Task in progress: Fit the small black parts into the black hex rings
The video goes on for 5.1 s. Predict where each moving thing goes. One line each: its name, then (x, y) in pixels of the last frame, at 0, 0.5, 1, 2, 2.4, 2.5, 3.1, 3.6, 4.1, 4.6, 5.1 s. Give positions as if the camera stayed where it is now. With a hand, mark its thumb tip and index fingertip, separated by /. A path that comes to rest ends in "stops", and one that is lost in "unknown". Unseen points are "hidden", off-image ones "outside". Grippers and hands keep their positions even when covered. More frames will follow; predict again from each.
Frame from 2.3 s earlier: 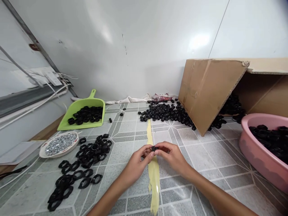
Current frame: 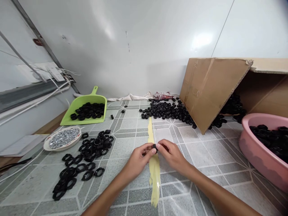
black hex ring: (154, 147) (154, 146) (155, 146) (156, 151) (160, 152) (159, 154) (163, 136) (181, 126) hidden hidden hidden
black hex ring: hidden hidden hidden hidden hidden hidden hidden hidden (151, 145) (155, 156) (148, 143)
left hand: (157, 150)/(159, 146) (156, 149)/(158, 144) (156, 149)/(158, 144) (156, 156)/(159, 149) (154, 158)/(160, 148) (154, 159)/(160, 148) (117, 143)/(108, 137) (109, 141)/(108, 142) (150, 147)/(152, 142) (159, 159)/(157, 157) (146, 143)/(152, 140)
right hand: (157, 145)/(158, 151) (158, 145)/(157, 150) (157, 146)/(160, 153) (158, 145)/(161, 161) (158, 146)/(163, 159) (158, 146)/(164, 160) (162, 137)/(164, 142) (183, 131)/(183, 130) outside (161, 120)/(165, 117) (157, 135)/(156, 132)

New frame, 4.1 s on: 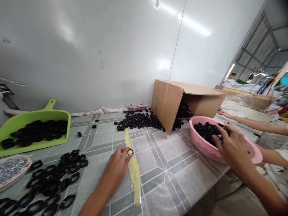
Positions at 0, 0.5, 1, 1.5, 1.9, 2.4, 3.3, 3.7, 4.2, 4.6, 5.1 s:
black hex ring: (130, 152) (134, 162) (127, 150) (130, 150) (130, 152) (129, 153) (108, 150) (113, 149) (131, 153) stops
small black insert: hidden hidden (135, 146) (132, 149) (132, 151) (131, 154) (121, 148) (124, 147) (132, 150) (132, 152) (133, 154)
left hand: (129, 154)/(130, 150) (138, 163)/(136, 162) (126, 150)/(131, 147) (132, 152)/(130, 151) (130, 151)/(129, 151) (128, 150)/(131, 155) (107, 145)/(107, 149) (113, 145)/(114, 148) (129, 151)/(132, 153) (129, 150)/(131, 154) (132, 152)/(133, 155)
right hand: (213, 136)/(214, 128) (137, 129)/(140, 126) (135, 141)/(133, 139) (133, 151)/(134, 146) (134, 154)/(131, 151) (134, 155)/(129, 153) (132, 150)/(131, 146) (123, 151)/(122, 149) (132, 150)/(128, 147) (132, 155)/(130, 152) (134, 157)/(131, 156)

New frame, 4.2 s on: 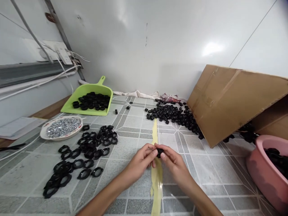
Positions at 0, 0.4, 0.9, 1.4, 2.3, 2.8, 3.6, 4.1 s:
black hex ring: (159, 153) (158, 154) (159, 156) (160, 155) (160, 155) (157, 158) (158, 155) (160, 157)
small black insert: (161, 151) (161, 153) (161, 156) (161, 155) (161, 155) (158, 158) hidden hidden
left hand: (158, 151)/(160, 153) (158, 150)/(159, 153) (160, 154)/(161, 156) (159, 154)/(160, 155) (159, 153)/(160, 155) (158, 150)/(157, 158) (159, 151)/(158, 155) (160, 153)/(159, 156)
right hand: (162, 153)/(156, 144) (160, 157)/(158, 151) (162, 159)/(158, 156) (161, 158)/(160, 156) (160, 157)/(162, 160) (160, 161)/(160, 160) (163, 152)/(163, 158) (163, 151)/(164, 166)

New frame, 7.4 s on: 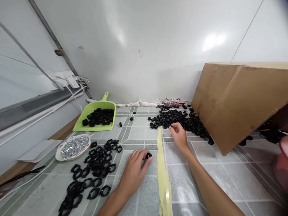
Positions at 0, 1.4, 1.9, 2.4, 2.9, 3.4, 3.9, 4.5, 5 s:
black hex ring: (148, 156) (164, 166) (163, 167) (165, 166) (167, 167) (167, 167) (166, 167) (167, 168) (165, 169)
small black insert: (171, 127) (168, 168) (167, 169) (167, 165) (169, 167) (168, 166) (168, 167) (168, 167) hidden
left hand: (149, 159)/(149, 155) (165, 161)/(164, 167) (163, 161)/(165, 171) (167, 164)/(164, 161) (168, 166)/(167, 167) (167, 165)/(165, 169) (167, 164)/(165, 168) (167, 165)/(165, 169) (167, 167)/(167, 172)
right hand: (169, 127)/(170, 127) (172, 169)/(165, 163) (172, 172)/(164, 167) (169, 166)/(166, 163) (174, 157)/(174, 175) (168, 171)/(166, 164) (170, 165)/(170, 175) (170, 166)/(173, 176) (169, 168)/(169, 174)

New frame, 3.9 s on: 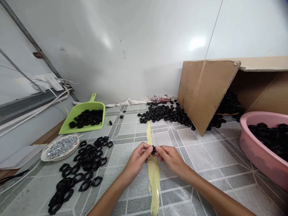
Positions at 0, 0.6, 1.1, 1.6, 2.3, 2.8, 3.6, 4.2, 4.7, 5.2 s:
black hex ring: (153, 150) (154, 150) (153, 152) (155, 152) (168, 147) hidden hidden hidden hidden hidden
black hex ring: hidden hidden hidden hidden hidden (136, 146) (138, 152) (135, 154) (131, 153) (143, 141)
small black insert: hidden hidden hidden hidden hidden hidden (155, 124) (196, 181) (203, 170) (161, 145)
left hand: (154, 147)/(153, 152) (153, 147)/(153, 152) (153, 148)/(154, 154) (156, 152)/(156, 154) (124, 147)/(124, 140) (134, 144)/(138, 140) (139, 154)/(142, 150) (138, 155)/(136, 151) (135, 149)/(135, 148) (147, 136)/(147, 132)
right hand: (157, 147)/(157, 157) (157, 148)/(160, 157) (155, 150)/(157, 156) (156, 147)/(160, 159) (167, 154)/(167, 148) unknown

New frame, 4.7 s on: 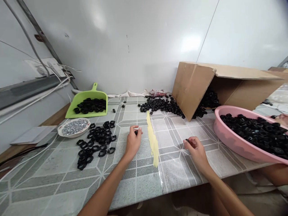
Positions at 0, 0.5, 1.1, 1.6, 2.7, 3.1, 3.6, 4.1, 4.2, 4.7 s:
black hex ring: (136, 132) (145, 125) (154, 127) (155, 125) (155, 123) (156, 126) (157, 125) (160, 129) (159, 129) (156, 124)
small black insert: (187, 140) (159, 127) (159, 126) (156, 125) (159, 124) (158, 126) (158, 125) hidden hidden hidden
left hand: (140, 129)/(138, 129) (149, 120)/(148, 119) (158, 124)/(154, 121) (159, 124)/(156, 124) (156, 122)/(155, 123) (158, 123)/(156, 125) (159, 125)/(158, 126) (162, 128)/(162, 128) (162, 129)/(161, 128) (159, 125)/(158, 125)
right hand: (185, 142)/(187, 143) (158, 127)/(158, 125) (158, 126)/(157, 125) (158, 127)/(155, 124) (160, 125)/(159, 123) (159, 127)/(157, 125) (160, 126)/(157, 125) (160, 125)/(162, 134) (159, 125)/(162, 135) (159, 125)/(156, 125)

